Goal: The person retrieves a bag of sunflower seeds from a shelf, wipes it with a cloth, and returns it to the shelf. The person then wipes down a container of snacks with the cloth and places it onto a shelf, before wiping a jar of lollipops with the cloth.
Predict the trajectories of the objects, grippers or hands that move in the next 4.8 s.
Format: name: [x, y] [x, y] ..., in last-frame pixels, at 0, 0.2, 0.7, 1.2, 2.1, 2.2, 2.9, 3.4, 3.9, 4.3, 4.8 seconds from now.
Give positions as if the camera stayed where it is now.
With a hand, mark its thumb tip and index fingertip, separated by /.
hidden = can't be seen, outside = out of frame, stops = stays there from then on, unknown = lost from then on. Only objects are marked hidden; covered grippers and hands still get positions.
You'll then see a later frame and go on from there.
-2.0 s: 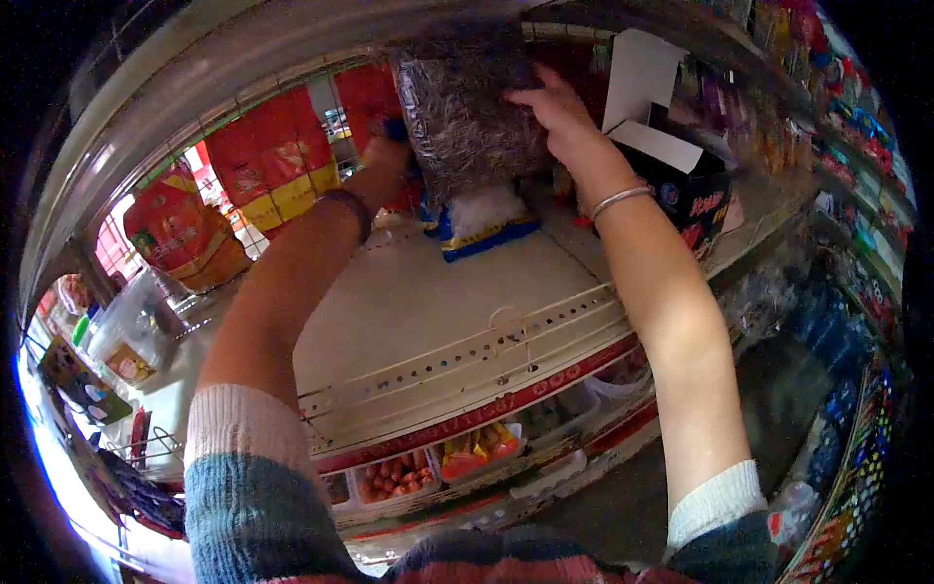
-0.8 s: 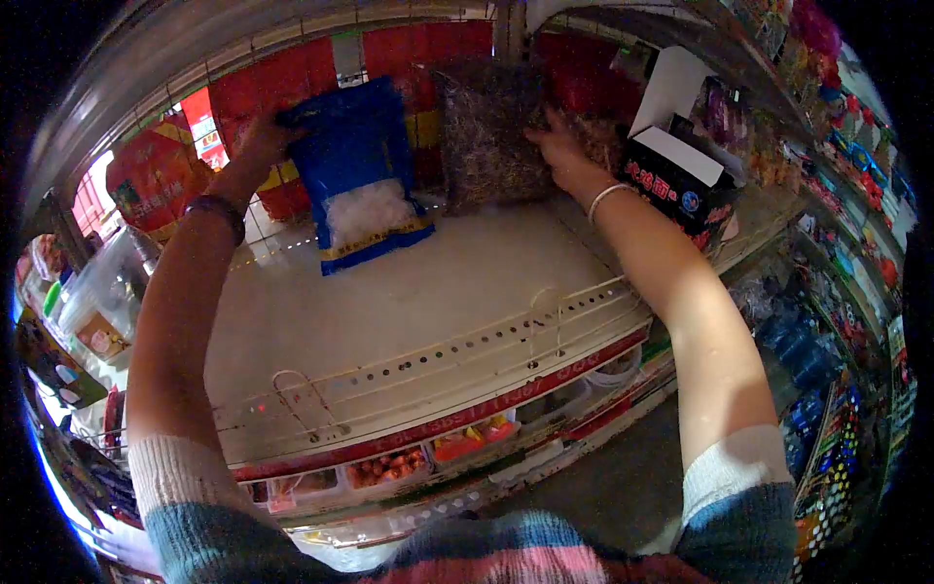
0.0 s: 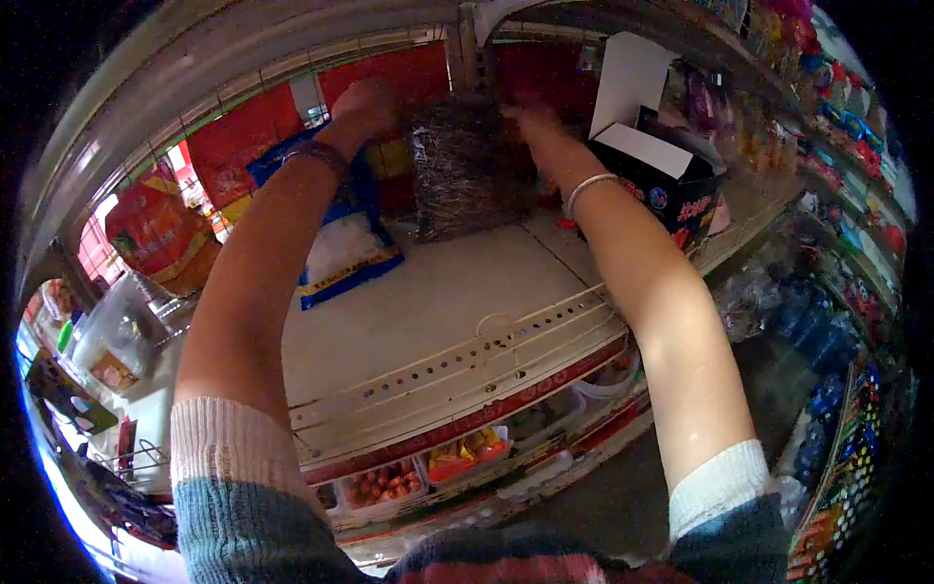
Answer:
clear bag of sunflower seeds: [467, 166] [467, 168] [465, 160] [465, 159] [416, 207] [416, 207] hidden hidden hidden hidden hidden
left hand: [404, 107]/[390, 104] [396, 123]/[387, 114] [383, 69]/[376, 67] [380, 80]/[377, 71] [298, 247]/[308, 233] [246, 542]/[255, 499] unknown
right hand: [500, 111]/[514, 97] [495, 90]/[505, 88] [507, 71]/[513, 68] [498, 79]/[498, 82] [406, 102]/[400, 96] [374, 134]/[364, 120] outside outside unknown

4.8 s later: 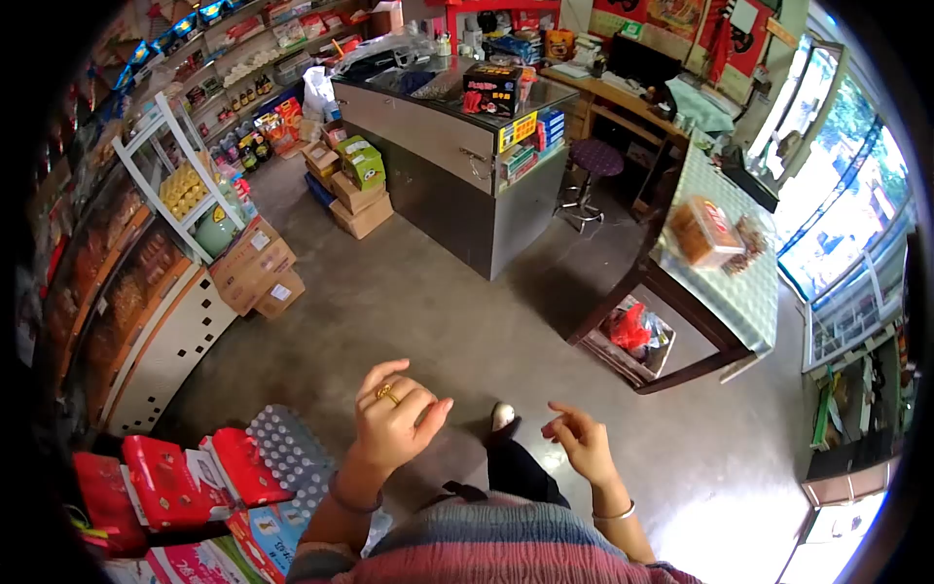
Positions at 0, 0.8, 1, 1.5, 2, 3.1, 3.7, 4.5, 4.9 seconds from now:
clear bag of sunflower seeds: hidden [445, 86] [445, 86] [445, 86] [446, 83] [445, 85] [446, 85] [441, 107] [453, 102]
dark blue cloth: hidden [415, 80] [415, 80] [415, 80] [413, 71] [440, 67] [428, 70] [427, 51] [432, 77]
left hand: [440, 397]/[427, 405] [338, 155]/[333, 158] [347, 123]/[343, 122] [400, 78]/[401, 71] [411, 68]/[413, 65] [437, 69]/[444, 73] [412, 77]/[420, 80] [432, 79]/[435, 81] [435, 80]/[435, 83]
right hand: [555, 425]/[551, 406] [402, 130]/[398, 124] [400, 103]/[398, 97] [425, 82]/[429, 71] [431, 86]/[436, 74] [430, 85]/[438, 78] [429, 85]/[436, 78] [429, 55]/[435, 47] [418, 87]/[420, 80]

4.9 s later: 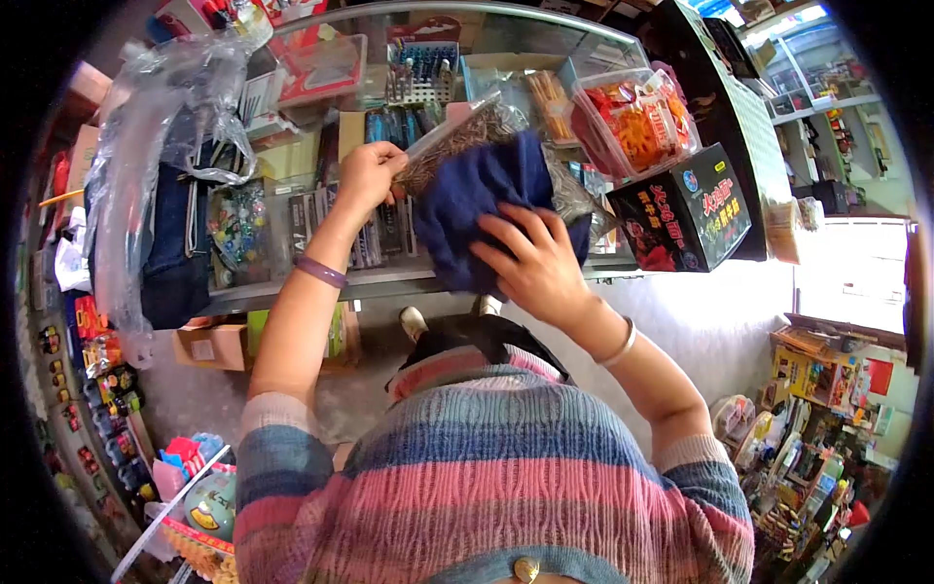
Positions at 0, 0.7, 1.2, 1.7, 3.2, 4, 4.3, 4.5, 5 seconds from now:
clear bag of sunflower seeds: [489, 182] [496, 214] [489, 206] [483, 193] [448, 65] [367, 240] [368, 221] [377, 262] [350, 219]
dark blue cloth: [489, 204] [491, 151] [470, 123] [578, 248] [600, 294] [384, 184] [440, 125] [281, 250] [373, 245]
left hand: [403, 156]/[407, 163] [459, 109]/[467, 105] [447, 109]/[447, 110] [457, 103]/[449, 108] [452, 41]/[473, 36] [346, 324]/[350, 304] [349, 325]/[350, 307] [351, 321]/[350, 305] [346, 318]/[343, 304]
right hand: [503, 277]/[480, 248] [482, 174]/[491, 115] [488, 137]/[491, 100] [591, 284]/[591, 249] [636, 299]/[619, 269] [434, 201]/[408, 191] [475, 115]/[437, 95] [316, 239]/[272, 231] [411, 316]/[384, 304]

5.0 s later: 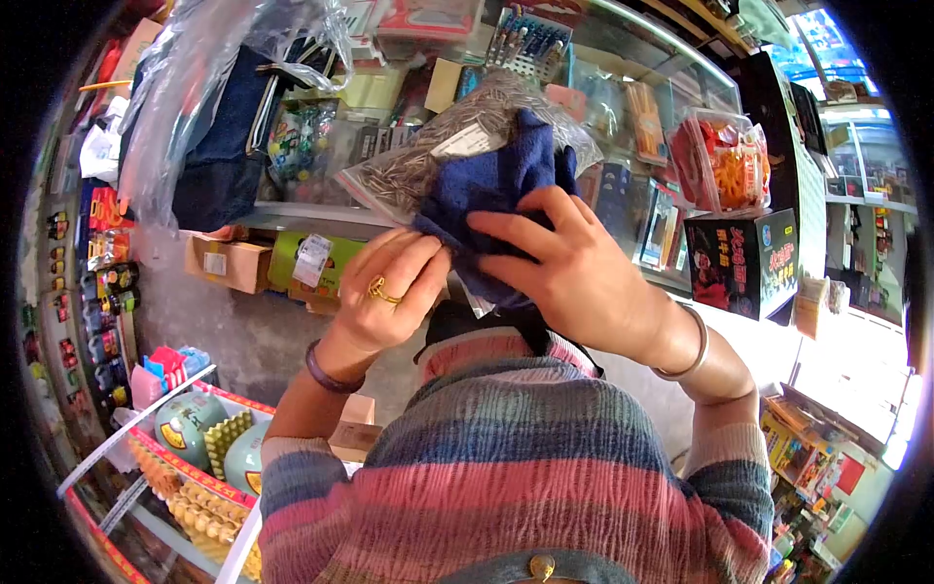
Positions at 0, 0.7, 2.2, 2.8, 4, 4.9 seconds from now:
clear bag of sunflower seeds: [460, 164] [461, 180] [506, 162] [679, 143] [747, 53] [749, 98]
dark blue cloth: [499, 197] [441, 127] [597, 137] [636, 190] [726, 142] [552, 204]
left hand: [436, 267]/[444, 251] [443, 277]/[448, 267] [450, 244]/[457, 234] [699, 38]/[716, 37] unknown
right hand: [520, 284]/[493, 264] [495, 130]/[449, 119] [622, 141]/[601, 111] [637, 195]/[678, 137] [662, 157]/[800, 135] [592, 218]/[600, 119]

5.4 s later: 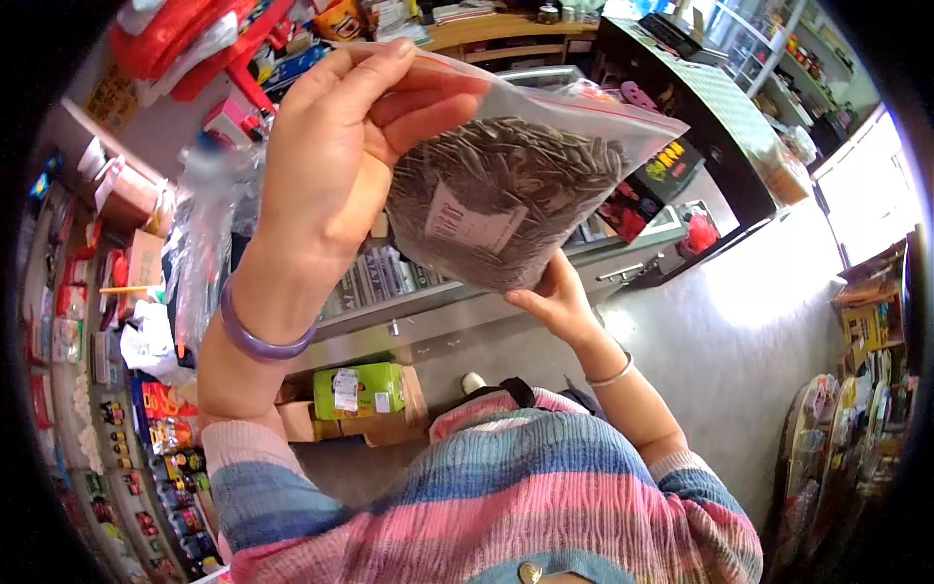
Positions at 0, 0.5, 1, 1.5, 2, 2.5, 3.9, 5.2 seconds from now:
clear bag of sunflower seeds: [496, 190] [815, 359] [847, 408] [859, 391] [848, 403] [848, 416] hidden hidden
left hand: [389, 42]/[426, 55] [876, 308]/[872, 314] [860, 377]/[857, 365] [849, 380]/[848, 377] [831, 385]/[839, 385] [830, 403]/[842, 406] unknown
right hand: [505, 297]/[519, 232] [756, 397]/[773, 361] [824, 441]/[829, 424] [837, 415]/[840, 409] [821, 424]/[834, 422] [861, 423]/[866, 424] unknown

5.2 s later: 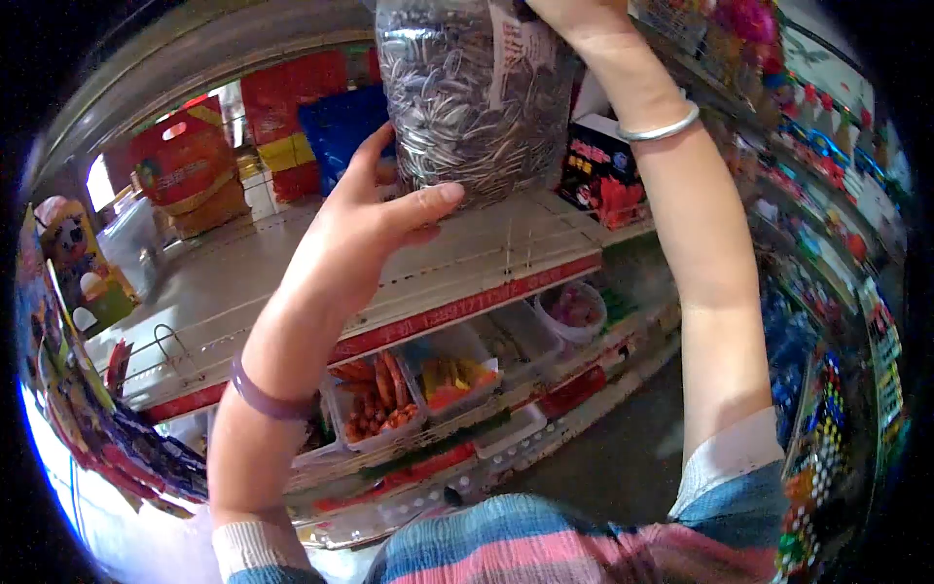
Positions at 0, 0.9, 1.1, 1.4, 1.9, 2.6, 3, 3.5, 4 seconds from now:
clear bag of sunflower seeds: [474, 95] [504, 132] [515, 122] [510, 140] [507, 142] hidden hidden hidden hidden
left hand: [471, 186]/[417, 139] [476, 176]/[462, 167] [496, 165]/[486, 159] [505, 173]/[489, 172] [482, 161]/[469, 155] [457, 389]/[450, 368] outside outside unknown
right hand: outside [521, 47]/[519, 48] [513, 42]/[509, 41] [504, 64]/[502, 64] [498, 53]/[494, 44] [560, 330]/[550, 327] [391, 544]/[379, 545] outside outside

